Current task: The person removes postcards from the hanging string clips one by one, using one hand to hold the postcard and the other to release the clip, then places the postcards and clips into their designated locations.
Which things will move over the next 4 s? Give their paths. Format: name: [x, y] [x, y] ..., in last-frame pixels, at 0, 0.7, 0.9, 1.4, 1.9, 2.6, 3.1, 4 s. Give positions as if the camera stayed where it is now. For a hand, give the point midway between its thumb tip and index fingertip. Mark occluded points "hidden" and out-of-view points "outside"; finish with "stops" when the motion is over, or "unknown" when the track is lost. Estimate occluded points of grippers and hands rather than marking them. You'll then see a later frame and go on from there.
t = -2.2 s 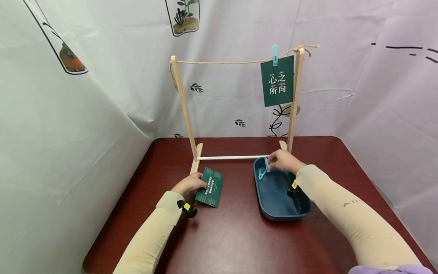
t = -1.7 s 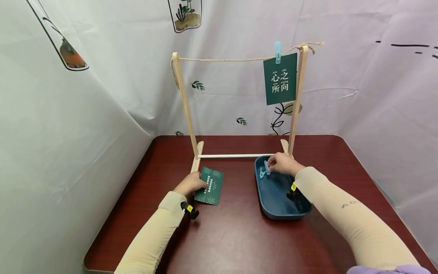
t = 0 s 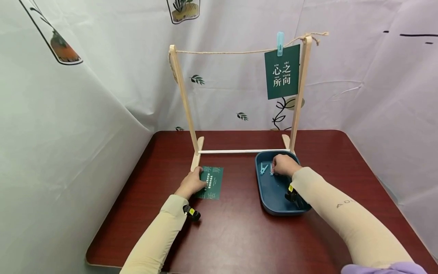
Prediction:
green postcard with small text: [209, 183] [207, 182] [208, 181] [209, 180] [211, 181] [223, 183] stops
left hand: [200, 179] [202, 180] [203, 180] [203, 182] [201, 178] [203, 158] [228, 136] [253, 111]
right hand: [272, 172] [271, 172] [272, 172] [272, 172] [271, 170] [277, 148] [286, 147] [290, 149]

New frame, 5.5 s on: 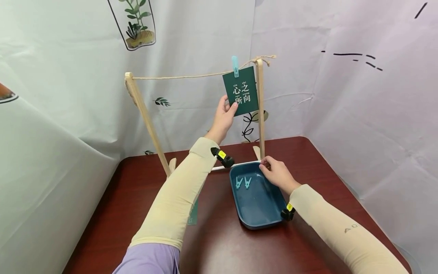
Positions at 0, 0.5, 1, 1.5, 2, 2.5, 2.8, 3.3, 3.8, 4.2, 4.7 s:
green postcard with four large characters: [242, 91] [240, 93] [238, 93] [239, 94] [239, 95] [239, 95] [238, 95] [238, 95] [238, 95] [237, 99] [234, 104]
left hand: [232, 96] [229, 96] [227, 96] [227, 97] [227, 98] [227, 98] [227, 97] [226, 97] [226, 97] [226, 101] [222, 106]
right hand: [258, 166] [256, 166] [253, 152] [244, 124] [239, 85] [235, 50] [232, 49] [231, 55] [233, 50] [233, 49] [227, 52]

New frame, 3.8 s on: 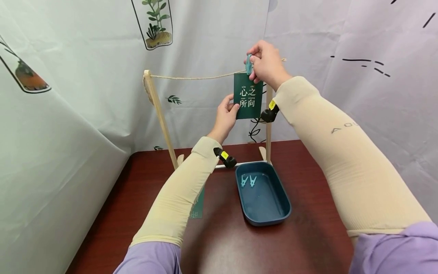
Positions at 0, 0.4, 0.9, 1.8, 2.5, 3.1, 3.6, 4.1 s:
green postcard with four large characters: [248, 96] [247, 99] [244, 104] [216, 126] [204, 155] [193, 178] [191, 199] [190, 197]
light blue clip: [248, 64] [248, 64] [242, 66] [249, 119] [249, 145] [248, 166] [249, 189] [249, 190]
left hand: [237, 97] [236, 100] [233, 106] [204, 123] [194, 156] [183, 179] [182, 200] [183, 200]
right hand: [247, 53] [246, 52] [241, 54] [245, 115] [248, 145] [247, 168] [248, 191] [248, 192]

